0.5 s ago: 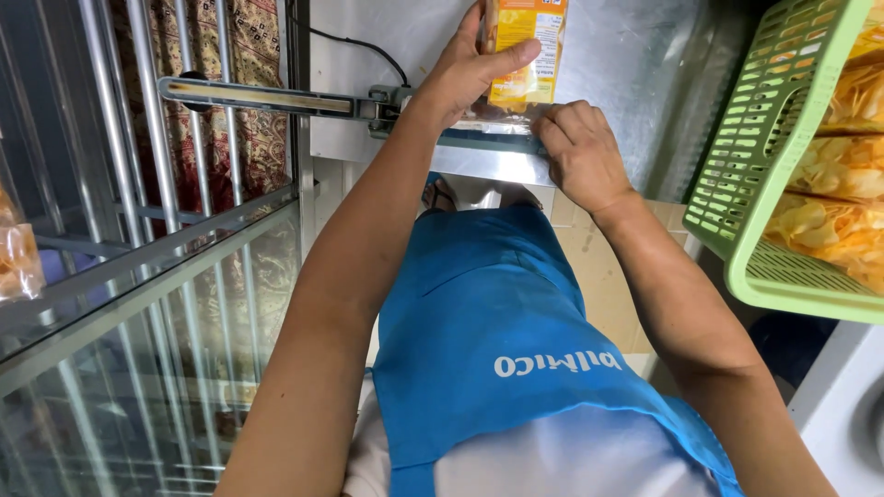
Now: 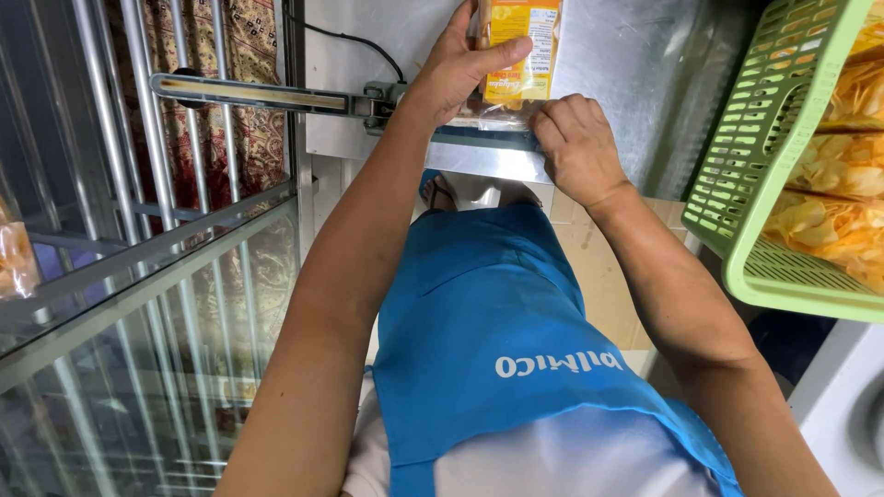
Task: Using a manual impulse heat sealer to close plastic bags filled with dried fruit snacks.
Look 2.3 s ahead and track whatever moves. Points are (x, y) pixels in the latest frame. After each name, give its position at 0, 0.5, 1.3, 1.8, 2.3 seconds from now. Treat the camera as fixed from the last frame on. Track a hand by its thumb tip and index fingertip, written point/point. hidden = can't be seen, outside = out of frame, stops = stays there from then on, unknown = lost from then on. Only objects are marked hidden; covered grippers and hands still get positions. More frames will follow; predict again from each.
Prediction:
clear snack bag with yellow-orange label: (518, 51) (517, 53) (542, 41) (547, 13) outside
left hand: (526, 51)/(505, 1) (525, 52)/(505, 6) (576, 42)/(531, 7) (560, 4)/outside outside
right hand: (545, 124)/(536, 120) (490, 142)/(500, 125) (517, 121)/(517, 117) (581, 105)/(586, 89) (525, 107)/(538, 85)

